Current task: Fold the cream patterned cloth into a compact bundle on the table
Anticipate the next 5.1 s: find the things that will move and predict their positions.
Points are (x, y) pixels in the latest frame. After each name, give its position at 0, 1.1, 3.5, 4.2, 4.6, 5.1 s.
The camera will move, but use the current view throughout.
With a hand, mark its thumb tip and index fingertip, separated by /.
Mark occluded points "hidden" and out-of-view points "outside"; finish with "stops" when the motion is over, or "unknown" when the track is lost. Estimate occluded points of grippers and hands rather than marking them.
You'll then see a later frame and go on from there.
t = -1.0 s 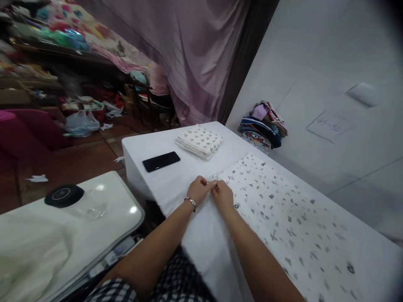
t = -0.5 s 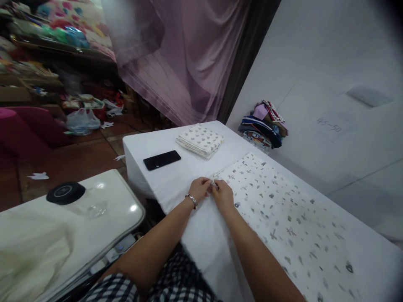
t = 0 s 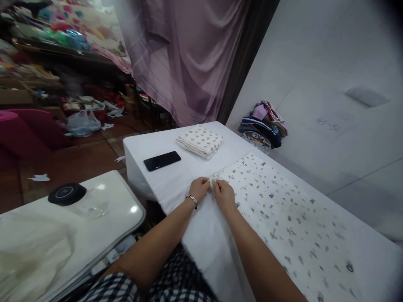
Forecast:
cream cloth with small printed figures: (276, 203) (275, 201) (273, 203) (271, 207) (285, 216) (280, 210)
right hand: (215, 183)/(212, 185) (211, 185)/(210, 183) outside outside outside outside

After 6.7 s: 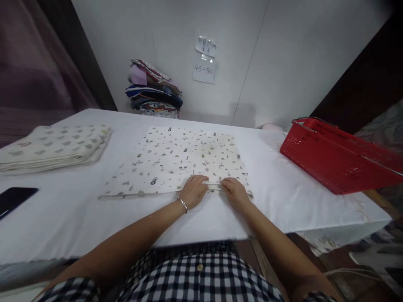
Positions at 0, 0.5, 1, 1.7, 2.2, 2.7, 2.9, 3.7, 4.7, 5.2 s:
left hand: (207, 189)/(207, 192) (208, 186)/(207, 188) (208, 190)/(210, 188) (209, 184)/(207, 188) (207, 186)/(210, 187) (208, 187)/(210, 189) (208, 191)/(213, 189) (209, 188)/(209, 188) (210, 191)/(210, 193) (190, 192)/(196, 191)
right hand: (223, 187)/(218, 185) (221, 191)/(218, 187) (226, 189)/(221, 186) (216, 193)/(212, 191) (218, 191)/(214, 191) (219, 192)/(213, 191) (219, 192)/(213, 190) (238, 191)/(232, 184) (251, 197)/(248, 190) (250, 199)/(246, 192)

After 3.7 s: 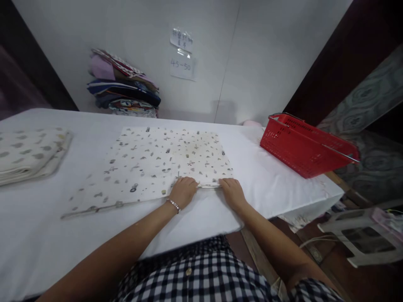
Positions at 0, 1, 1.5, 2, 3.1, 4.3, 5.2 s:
cream cloth with small printed figures: (164, 160) (173, 162) (174, 165) (175, 165) (173, 162) stops
left hand: (196, 188)/(196, 189) (197, 191)/(197, 193) (176, 195)/(182, 193) (132, 198)/(145, 190) (158, 191)/(156, 196) (153, 194)/(156, 194) (156, 197)/(158, 194)
right hand: (225, 187)/(218, 181) (237, 191)/(234, 185) (236, 193)/(233, 187) (235, 194)/(233, 187) (186, 191)/(182, 192) (185, 193)/(183, 192) (188, 194)/(186, 195)

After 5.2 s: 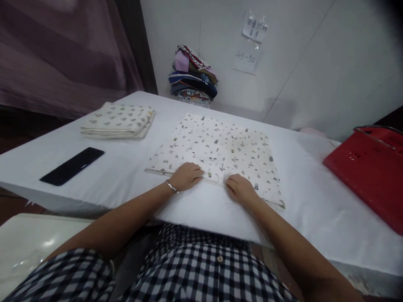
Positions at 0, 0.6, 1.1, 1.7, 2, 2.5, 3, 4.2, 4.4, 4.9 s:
right hand: (228, 185)/(225, 186) (230, 182)/(226, 182) (229, 181)/(227, 183) (228, 182)/(227, 186) (228, 184)/(225, 184) (225, 183)/(225, 185) (226, 182)/(225, 183) (224, 184)/(220, 180) (221, 183)/(218, 180) (220, 184)/(215, 180)

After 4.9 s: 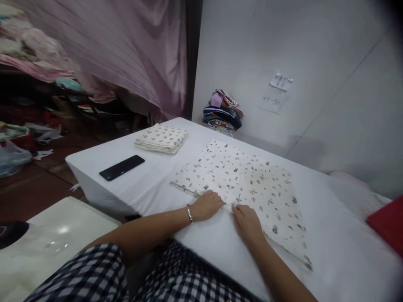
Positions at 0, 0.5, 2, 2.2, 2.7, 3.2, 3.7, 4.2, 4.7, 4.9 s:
left hand: (219, 206)/(220, 207) (217, 206)/(219, 206) (175, 182)/(175, 179) (177, 180)/(172, 182) (176, 182)/(174, 176) (170, 179)/(172, 172) (174, 179)/(171, 172) (176, 177)/(171, 170) (192, 194)/(192, 196) (193, 194)/(195, 195)
right hand: (236, 215)/(232, 209) (228, 210)/(224, 208) (222, 210)/(218, 205) (221, 209)/(218, 206) (218, 204)/(214, 201) (214, 204)/(211, 202) (207, 201)/(205, 199) (208, 200)/(204, 197) (208, 196)/(204, 196) (209, 196)/(204, 195)

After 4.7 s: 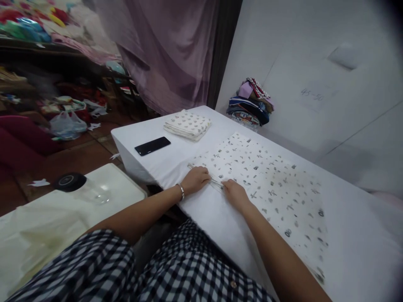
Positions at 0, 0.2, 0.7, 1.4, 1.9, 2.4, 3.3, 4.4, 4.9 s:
left hand: (210, 180)/(209, 182) (211, 180)/(212, 181) (211, 178)/(210, 181) (213, 181)/(211, 183) (211, 181)/(208, 183) (213, 180)/(209, 183) (210, 179)/(210, 181) (195, 169)/(198, 170) (190, 166)/(194, 166)
right hand: (225, 186)/(220, 185) (225, 186)/(220, 184) (221, 186)/(220, 187) (222, 184)/(222, 188) (221, 186)/(221, 188) (220, 186)/(220, 188) (219, 186)/(219, 187) (217, 187)/(214, 187) (216, 188)/(213, 187)

